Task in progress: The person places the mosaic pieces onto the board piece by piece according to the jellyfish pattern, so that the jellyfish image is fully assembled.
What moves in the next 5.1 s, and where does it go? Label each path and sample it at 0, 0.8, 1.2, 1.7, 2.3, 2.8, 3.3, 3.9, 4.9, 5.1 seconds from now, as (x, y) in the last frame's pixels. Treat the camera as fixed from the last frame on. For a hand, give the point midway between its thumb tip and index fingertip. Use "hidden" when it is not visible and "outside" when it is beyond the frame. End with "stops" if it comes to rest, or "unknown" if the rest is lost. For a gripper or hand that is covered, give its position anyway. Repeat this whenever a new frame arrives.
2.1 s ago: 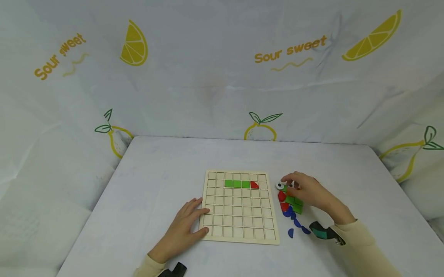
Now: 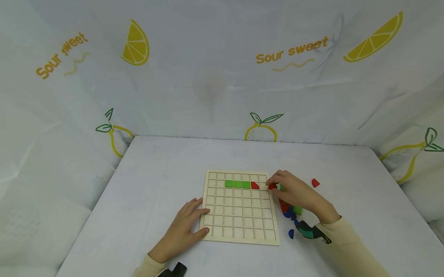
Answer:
red quarter-circle tile: (273, 186) (236, 176) (223, 178) (219, 181) stops
right hand: (275, 190) (239, 180) (225, 181) (220, 185) (222, 186) (225, 186) (227, 185) (231, 182) (280, 180) (285, 181)

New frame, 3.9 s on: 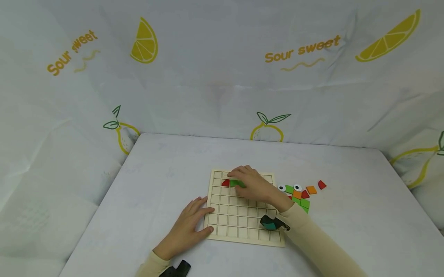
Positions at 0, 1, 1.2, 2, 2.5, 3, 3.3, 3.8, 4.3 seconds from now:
white eye tile: (282, 188) (282, 188) (282, 188) (281, 188) (281, 188) (269, 185) (261, 185) (254, 189) (252, 192)
right hand: (236, 182) (287, 181) (291, 183) (285, 189) (285, 189) (272, 188) (265, 188) (257, 192) (256, 195)

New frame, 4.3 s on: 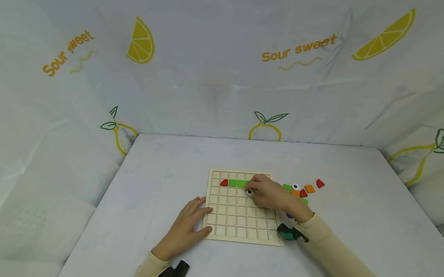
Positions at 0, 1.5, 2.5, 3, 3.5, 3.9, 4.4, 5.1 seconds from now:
white eye tile: (296, 187) (296, 187) (296, 187) (294, 185) (294, 184) (294, 183) (288, 180) (258, 178)
right hand: (254, 195) (266, 186) (300, 186) (298, 187) (296, 186) (296, 184) (290, 181) (260, 181)

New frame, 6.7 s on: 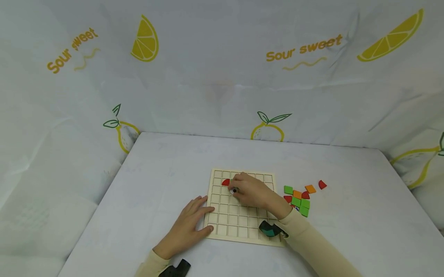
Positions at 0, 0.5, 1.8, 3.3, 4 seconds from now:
orange square tile: (297, 194) (297, 194) (297, 194) (296, 193) (271, 187)
right hand: (236, 194) (240, 191) (304, 183) (301, 194) (276, 187)

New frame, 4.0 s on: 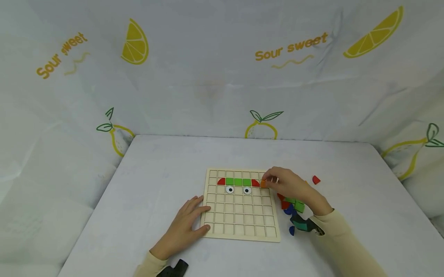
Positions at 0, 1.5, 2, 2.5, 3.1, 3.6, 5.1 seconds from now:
orange square tile: (264, 184) (255, 191) stops
red quarter-circle tile: (281, 196) (281, 196) (281, 196) (281, 196) (281, 196) (281, 196) (264, 193)
right hand: (270, 185) (259, 192) (260, 193) (265, 188) (285, 183) (284, 196) (267, 198)

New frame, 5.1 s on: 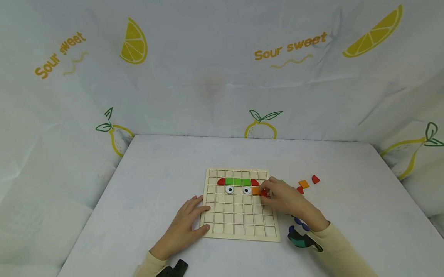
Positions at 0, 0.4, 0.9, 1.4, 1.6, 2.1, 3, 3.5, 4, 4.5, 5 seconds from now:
red quarter-circle tile: (264, 193) (257, 196) stops
right hand: (266, 197) (260, 200) (262, 200) (261, 201) (260, 202) (264, 199) (274, 191) (290, 185) (304, 180) (309, 185) (309, 187)

